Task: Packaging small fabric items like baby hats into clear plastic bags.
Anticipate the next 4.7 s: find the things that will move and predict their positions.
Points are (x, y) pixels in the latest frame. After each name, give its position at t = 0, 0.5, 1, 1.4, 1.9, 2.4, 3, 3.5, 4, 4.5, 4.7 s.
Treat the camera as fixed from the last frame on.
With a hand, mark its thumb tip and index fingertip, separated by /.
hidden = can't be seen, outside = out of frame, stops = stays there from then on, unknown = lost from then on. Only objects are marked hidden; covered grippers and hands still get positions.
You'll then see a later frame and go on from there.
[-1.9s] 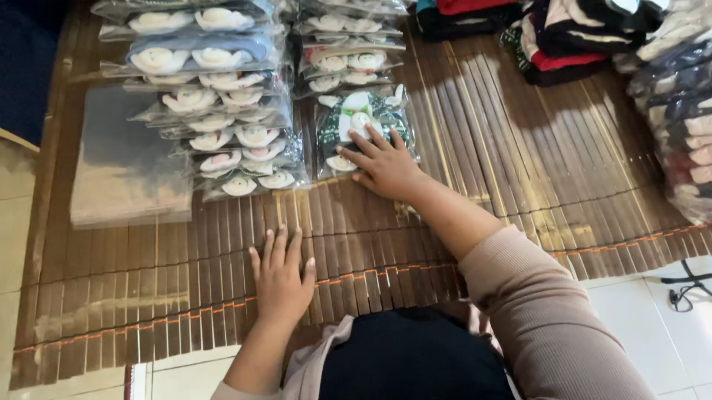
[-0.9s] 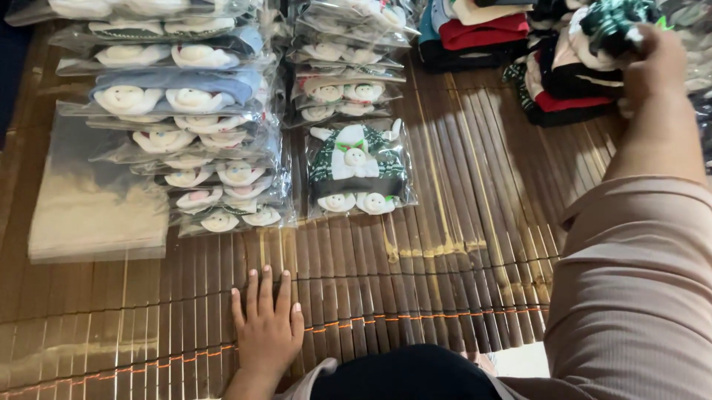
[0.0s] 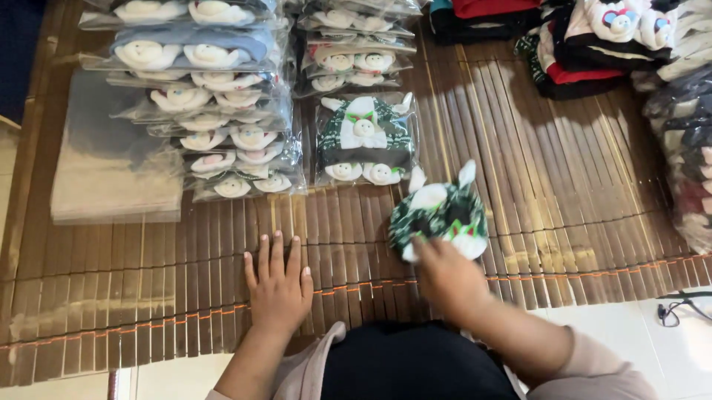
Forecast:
green patterned baby hat with white ears: (437, 211) (413, 235) (418, 248) (418, 248) (418, 248) (424, 246) (427, 248) (442, 237) (436, 236) (429, 237) (427, 236)
green baby bootie with bunny face: (421, 233) (388, 265) (397, 262) (333, 229) (320, 229) (322, 228) (322, 228) (322, 228) (322, 228) (322, 228) (315, 225)
green baby bootie with bunny face: (465, 230) (433, 246) (439, 246) (481, 223) (501, 219) (507, 224) (513, 224) (430, 256) (441, 266) (453, 276) (458, 281)
left hand: (307, 271)/(295, 237) (310, 271)/(302, 237) (383, 279)/(397, 261) (292, 240)/(297, 227) (328, 266)/(332, 250) (405, 275)/(412, 257) (407, 236)/(405, 237) (412, 221)/(414, 216) (421, 247)/(428, 248) (401, 265)/(410, 253) (403, 244)/(386, 228)
right hand: (425, 269)/(415, 235) (399, 289)/(401, 256) (441, 265)/(432, 242) (510, 219)/(506, 213) (515, 228)/(519, 213) (525, 235)/(528, 221) (531, 235)/(536, 225) (418, 284)/(406, 268) (444, 268)/(441, 265) (401, 287)/(404, 269) (325, 271)/(309, 250)

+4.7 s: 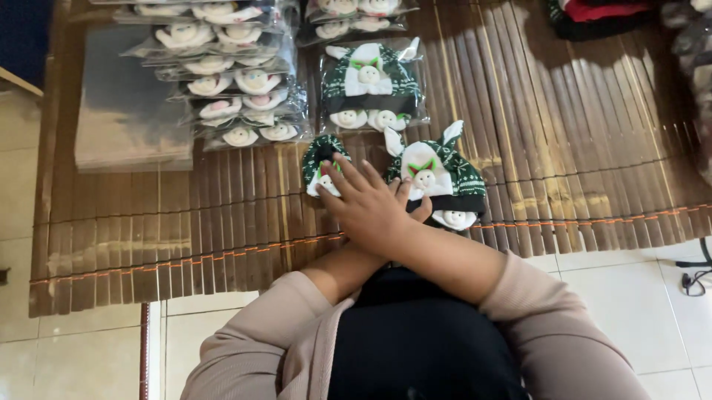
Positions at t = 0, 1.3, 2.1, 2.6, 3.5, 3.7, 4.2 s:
green baby bootie with bunny face: (325, 163) (424, 181) (404, 212) (405, 219) (411, 214) stops
green baby bootie with bunny face: (454, 217) (454, 217) (454, 217) (454, 217) (454, 217) (454, 217) (471, 209)
left hand: (413, 192)/(396, 176) (411, 175)/(407, 169) (393, 190)/(398, 188) (397, 196)/(399, 197) (390, 190)/(400, 192) (397, 195)/(399, 200) (397, 194)/(399, 193)
right hand: (335, 209)/(319, 186) (420, 219)/(406, 194) (405, 229)/(405, 206) (402, 236)/(403, 205) (470, 220)/(477, 184) (476, 213)/(480, 182) (403, 219)/(404, 210)

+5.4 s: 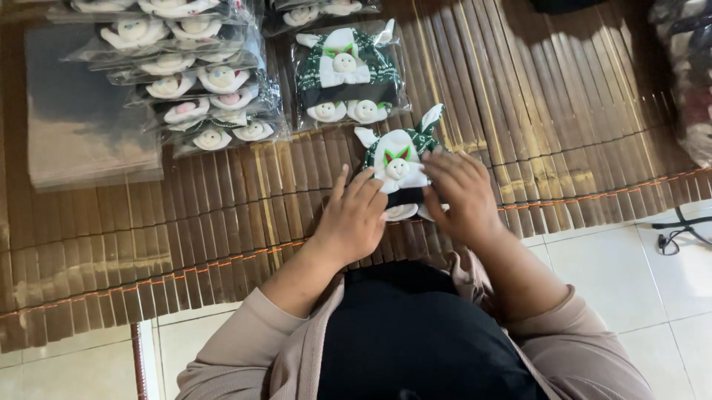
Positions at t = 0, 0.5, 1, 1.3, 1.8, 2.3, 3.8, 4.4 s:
green patterned baby hat with white ears: (405, 167) (411, 174) (406, 182) (412, 187) (387, 192) (381, 192) (349, 198) (349, 198)
left hand: (386, 215)/(380, 201) (404, 201)/(406, 169) (404, 210)/(405, 185) (407, 212)/(410, 181) (394, 226)/(382, 192) (371, 199)/(352, 156) (307, 188)/(273, 149) (153, 200)/(142, 185)
right hand: (423, 185)/(419, 167) (423, 183)/(416, 157) (402, 163)/(402, 130) (368, 161)/(359, 143) (385, 176)/(371, 156) (385, 182)/(376, 150) (365, 203)/(361, 166) (361, 206)/(359, 169)

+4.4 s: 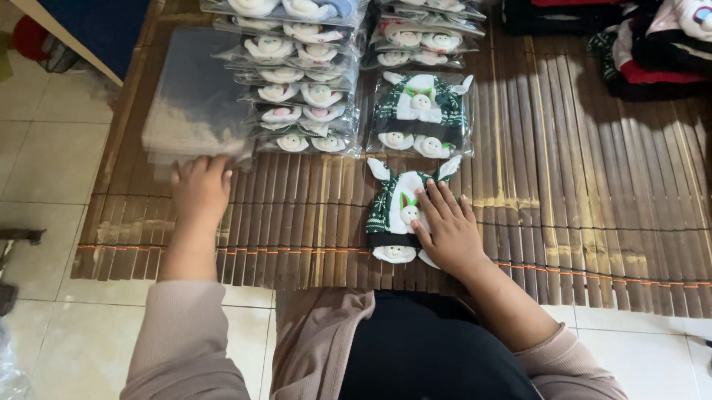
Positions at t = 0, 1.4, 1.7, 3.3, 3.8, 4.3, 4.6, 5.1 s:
green patterned baby hat with white ears: (409, 210) (409, 210) (409, 210) (409, 210) (422, 207) (428, 206) (465, 193) (523, 189)
green baby bootie with bunny face: (394, 252) (394, 252) (394, 252) (394, 252) (399, 252) (419, 249) (462, 226) (515, 220)
empty clear plastic bag: (200, 117) (275, 207) (277, 206) (279, 206) (281, 205) (297, 213) (318, 217) (411, 199)
left hand: (230, 174)/(225, 160) (345, 250)/(341, 228) (347, 254)/(344, 227) (349, 255)/(345, 228) (341, 250)/(338, 235) (359, 289)/(352, 256) (353, 284)/(366, 267) (462, 227)/(486, 224)
right hand: (413, 223)/(419, 190) (422, 164)/(409, 119) (422, 141)/(404, 116) unknown

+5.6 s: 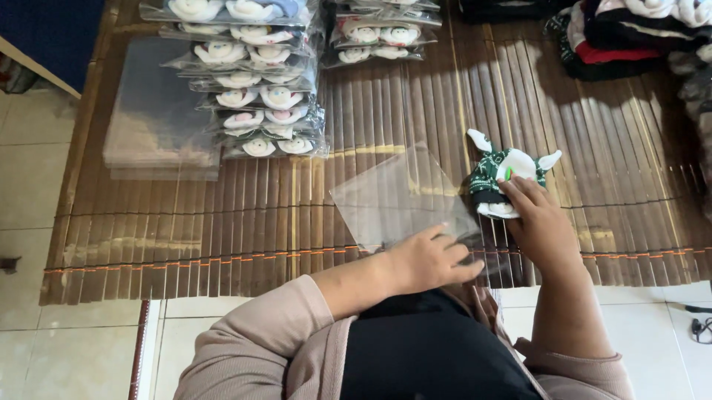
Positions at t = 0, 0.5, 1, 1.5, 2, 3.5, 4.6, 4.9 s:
green patterned baby hat with white ears: (506, 178) (507, 181) (511, 181) (512, 181) (517, 180) (450, 206) (445, 184) (452, 188)
green baby bootie with bunny face: (496, 210) (495, 214) (490, 217) (489, 218) (507, 212) (432, 244) hidden hidden
empty clear plastic bag: (406, 206) (375, 166) (410, 136) (381, 151) (394, 146) stops
left hand: (465, 260)/(475, 261) (403, 160)/(404, 169) (433, 186)/(428, 199) (397, 202)/(400, 199) (397, 215)/(402, 203) (442, 214)/(416, 189) (439, 218)/(427, 189) (435, 198)/(435, 191)
right hand: (512, 217)/(500, 182) (510, 219)/(498, 185) (496, 230)/(494, 186) (504, 223)/(486, 186) (521, 207)/(506, 181) (478, 219)/(484, 212) (429, 236)/(443, 192) (453, 234)/(444, 204)

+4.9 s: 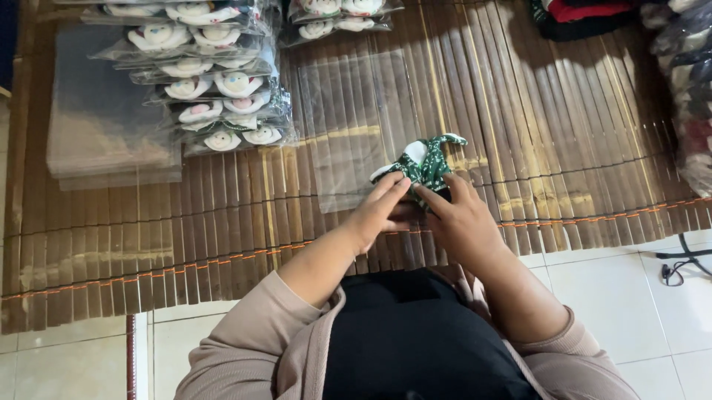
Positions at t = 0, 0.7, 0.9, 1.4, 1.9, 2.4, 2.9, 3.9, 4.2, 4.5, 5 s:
green patterned baby hat with white ears: (425, 169) (524, 220) (532, 226) (532, 225) (532, 226) (535, 228) (535, 213) (439, 205) (461, 205) (456, 173) (432, 196)
empty clear plastic bag: (358, 128) (369, 131) (366, 130) (366, 132) (363, 132) (374, 138) (374, 122) (371, 125) (367, 123) (356, 121) (368, 126)
left hand: (409, 181)/(408, 173) (350, 203)/(354, 195) (351, 205)/(352, 195) (354, 201)/(356, 193) (355, 190)/(356, 189) (363, 193)/(366, 189) (370, 178)/(368, 174) (395, 176)/(393, 172) (385, 172)/(385, 165) (383, 180)/(379, 172) (384, 166)/(380, 164)
right hand: (431, 215)/(418, 186) (556, 217)/(530, 194) (560, 217)/(537, 198) (559, 219)/(535, 198) (557, 223)/(536, 195) (559, 225)/(539, 198) (568, 206)/(548, 182) (464, 223)/(441, 201) (489, 207)/(466, 180) (490, 198)/(471, 164) (460, 209)/(434, 192)

